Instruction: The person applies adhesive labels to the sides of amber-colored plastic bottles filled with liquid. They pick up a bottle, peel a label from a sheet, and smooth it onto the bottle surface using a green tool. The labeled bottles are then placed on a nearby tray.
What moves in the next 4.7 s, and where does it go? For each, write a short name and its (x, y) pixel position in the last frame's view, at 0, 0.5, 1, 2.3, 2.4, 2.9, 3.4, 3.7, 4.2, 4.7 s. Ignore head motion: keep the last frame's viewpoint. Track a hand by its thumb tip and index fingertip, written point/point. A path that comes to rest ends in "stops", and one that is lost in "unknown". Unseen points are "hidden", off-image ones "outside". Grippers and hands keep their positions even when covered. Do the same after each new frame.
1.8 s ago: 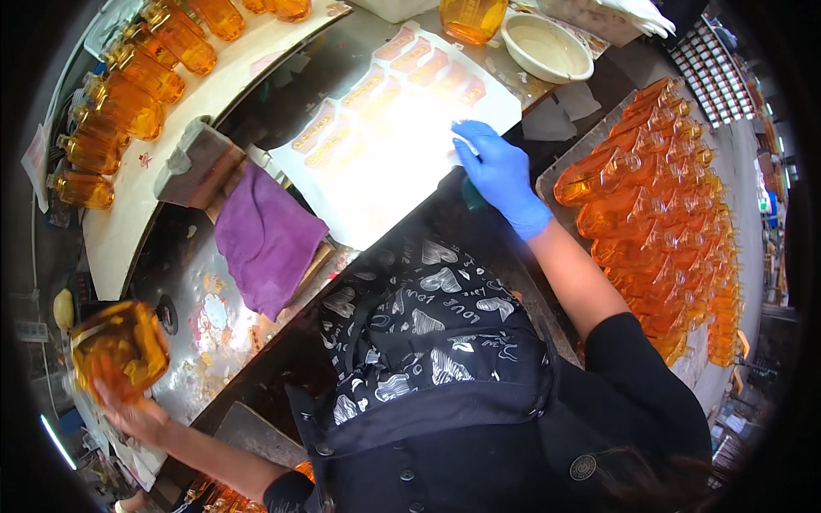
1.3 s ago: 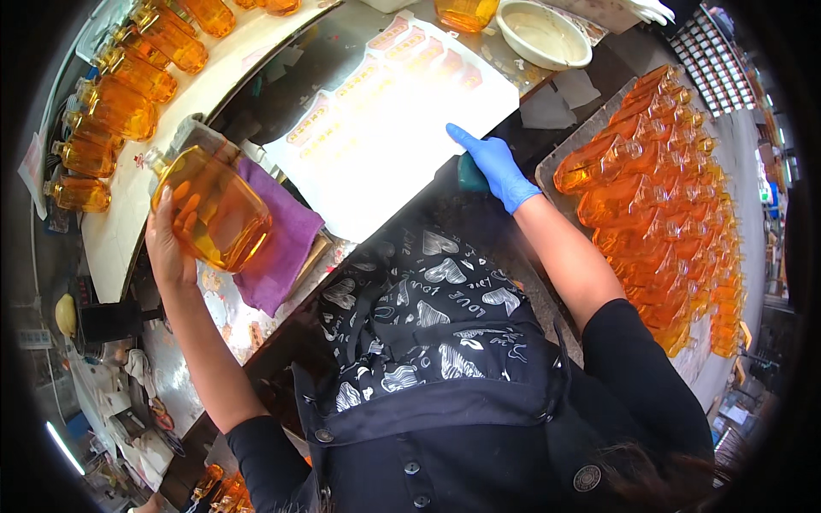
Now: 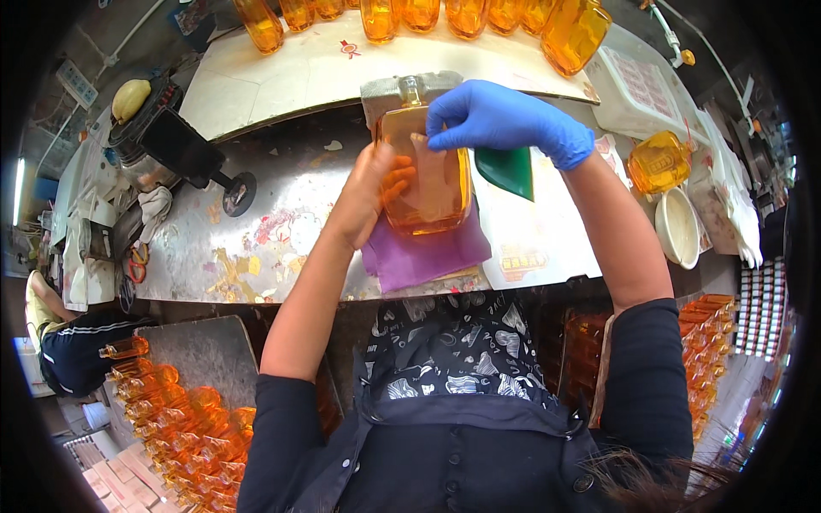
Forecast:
green squeegee: (508, 171) (482, 241) (469, 250) (467, 254) (469, 255) (467, 254) (467, 251) (485, 229) (513, 192) (409, 82)
left hand: (397, 154)/(395, 142) (410, 131)/(394, 120) (412, 131)/(396, 120) (415, 141)/(394, 123) (417, 145)/(396, 124) (416, 128)/(391, 117) (417, 124)/(392, 116) (379, 147)/(384, 139) (422, 181)/(393, 145) (427, 185)/(395, 142)
right hand: (436, 148)/(442, 139) (438, 179)/(469, 168) (437, 186)/(456, 181) (436, 189)/(454, 180) (438, 192)/(452, 180) (438, 188)/(457, 188) (440, 182)/(452, 177) (522, 163)/(495, 184) (528, 175)/(512, 172) (425, 88)/(422, 74)

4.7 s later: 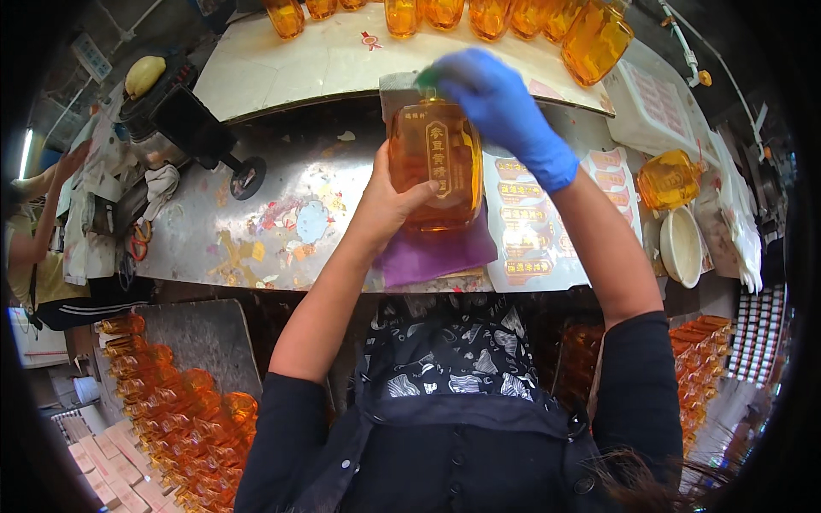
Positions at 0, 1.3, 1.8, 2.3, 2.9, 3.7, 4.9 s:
amber bottle: (435, 163) (485, 178) (576, 45) (564, 37) (563, 41) stops
amber bottle: hidden hidden hidden hidden (133, 326) (256, 151) (421, 170)
green squeegee: (430, 80) (584, 189) (609, 43) hidden hidden hidden hidden
gold-lettered label: (439, 159) (492, 191) hidden hidden hidden hidden hidden
left hand: (439, 183)/(409, 138) (466, 168)/(472, 127) (222, 274)/(210, 266) (147, 337)/(147, 370) (115, 297)/(109, 318) (203, 143)/(223, 123) (400, 133)/(407, 136)
right hand: (445, 86)/(443, 73) (523, 111)/(513, 98) outside (621, 26)/(615, 18) (560, 256)/(566, 239) (566, 267)/(573, 245) (565, 299)/(579, 264)

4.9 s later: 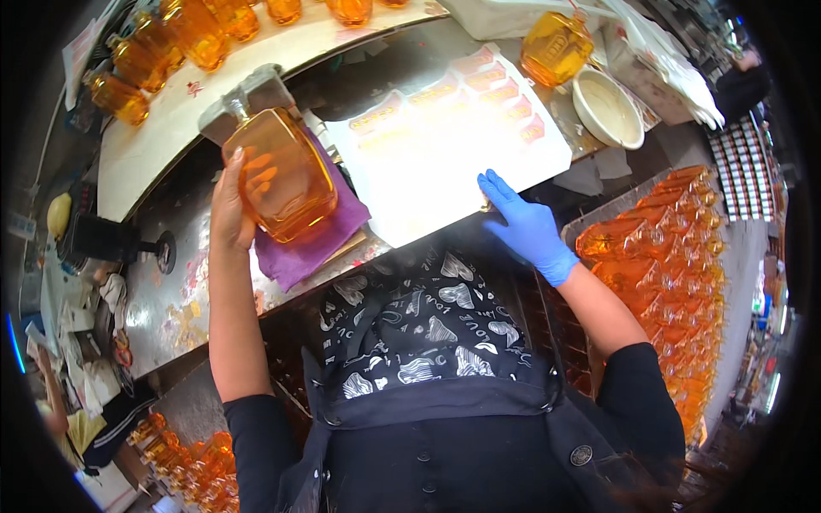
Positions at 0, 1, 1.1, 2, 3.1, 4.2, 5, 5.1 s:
green squeegee: hidden hidden hidden (350, 213) (353, 219) (356, 212) (358, 162) (364, 151)
gold-lettered label: (485, 203) (282, 171) (281, 178) (284, 157) (285, 157) (278, 155) stops
left hand: (238, 153)/(254, 150) (257, 148)/(257, 138) (257, 149)/(256, 140) (251, 131)/(248, 127) (244, 138)/(247, 128) (278, 172)/(256, 151) (268, 173)/(253, 150) (256, 172)/(247, 152)
right hand: (491, 220)/(486, 179) (309, 199)/(284, 184) (305, 203)/(285, 186) (289, 165)/(312, 153) (299, 172)/(317, 158) (297, 152)/(310, 151) (364, 112)/(339, 143) (368, 112)/(347, 131)

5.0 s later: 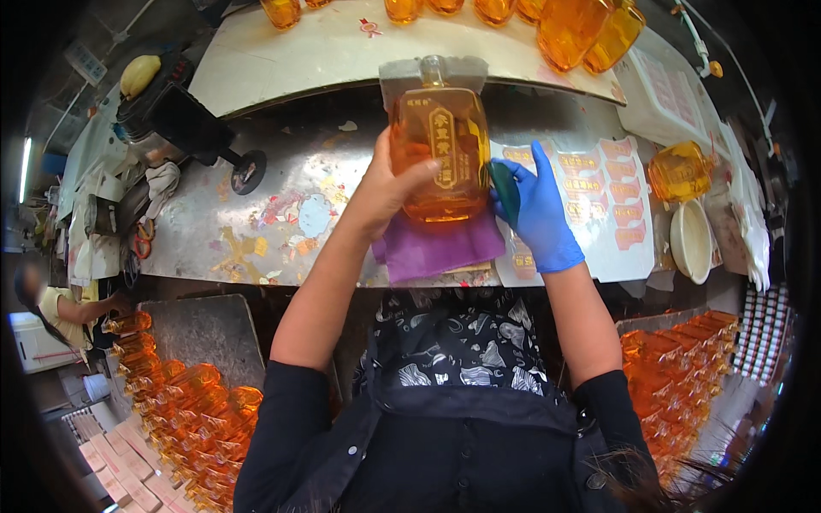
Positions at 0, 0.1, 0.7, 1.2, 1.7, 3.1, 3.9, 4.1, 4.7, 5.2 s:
amber bottle: (440, 153) (439, 152) (439, 151) (438, 152) (444, 155) hidden hidden hidden outside outside
amber bottle: hidden hidden hidden hidden hidden (227, 425) (241, 404) (260, 333) (442, 145) (422, 148)
green squeegee: (503, 191) (512, 185) (485, 155) (419, 164) (441, 246) (487, 218) (505, 237) (562, 298) (571, 286) (586, 307)
left hand: (436, 163)/(412, 125) (425, 155)/(405, 124) (443, 176)/(413, 125) (389, 143)/(397, 130) (406, 125)/(413, 129) (204, 379)/(187, 408) (229, 387)/(193, 416) (229, 338)/(164, 342) (414, 88)/(402, 90) (407, 108)/(396, 105)
right hand: (530, 151)/(492, 164) (535, 153)/(504, 157) (494, 159)/(491, 138) (454, 175)/(438, 168) (462, 242)/(445, 236) (504, 212)/(490, 201) (517, 205)/(499, 218) (552, 236)/(544, 272) (585, 235)/(589, 217) (604, 256)/(609, 239)

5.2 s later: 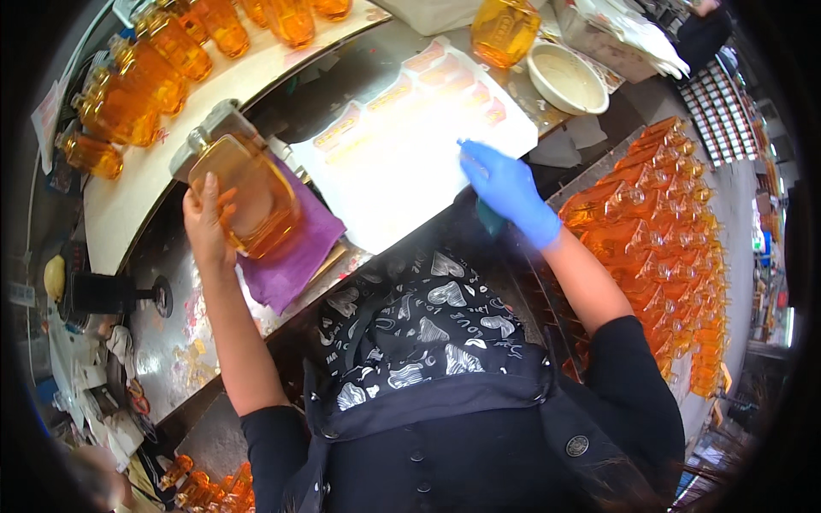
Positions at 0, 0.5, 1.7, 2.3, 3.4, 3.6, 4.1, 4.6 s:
amber bottle: (244, 195) (241, 195) (252, 188) (255, 192) (252, 188) (254, 190) (258, 192) (263, 190)
green squeegee: (489, 217) (515, 223) (364, 194) (302, 183) (474, 170) (304, 191) (322, 215) (336, 233)
gold-lettered label: hidden hidden hidden hidden (408, 121) (215, 132) (249, 188) (260, 187)
left hand: (210, 177)/(210, 176) (208, 175)/(206, 174) (208, 179)/(226, 171) (206, 177)/(220, 170) (210, 184)/(226, 176) (210, 185)/(225, 177) (227, 167)/(220, 165) (223, 170)/(219, 163)
right hand: (470, 161)/(468, 141) (495, 168)/(488, 148) (300, 132)/(278, 128) (242, 143)/(234, 145) (423, 116)/(408, 113) (247, 148)/(234, 141) (274, 218)/(263, 205) (271, 196)/(296, 179)

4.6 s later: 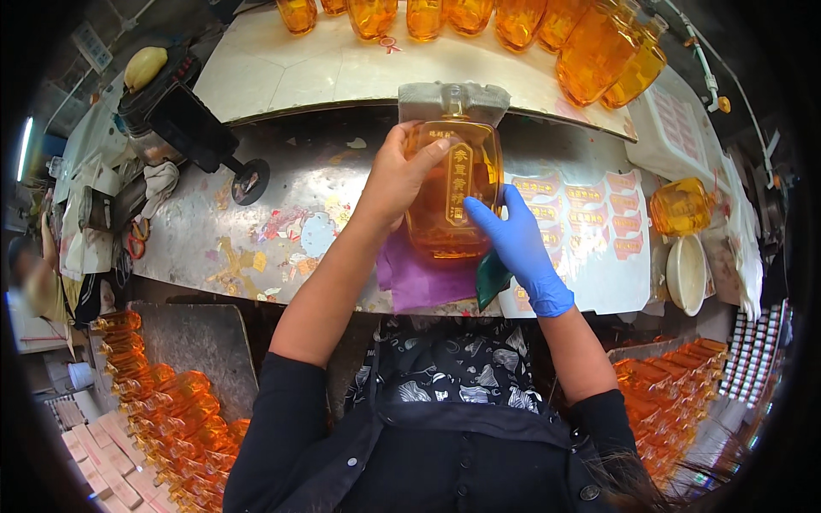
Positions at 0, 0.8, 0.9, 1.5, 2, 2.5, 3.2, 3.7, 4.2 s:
green squeegee: (491, 277) (488, 279) (488, 281) (487, 276) (485, 274) (484, 274) (524, 277) (525, 263) (570, 235)
left hand: (443, 141)/(430, 125) (442, 143)/(431, 127) (441, 143)/(431, 128) (440, 142)/(432, 126) (451, 138)/(429, 123) (445, 132)/(427, 122) (416, 186)/(390, 159) (438, 193)/(404, 153) (451, 202)/(404, 148)
right hand: (468, 204)/(483, 200) (467, 206)/(479, 201) (466, 206)/(478, 200) (467, 203)/(477, 196) (467, 202)/(478, 201) (467, 200)/(477, 195) (556, 206)/(537, 198) (536, 271)/(542, 250) (578, 249)/(569, 209)

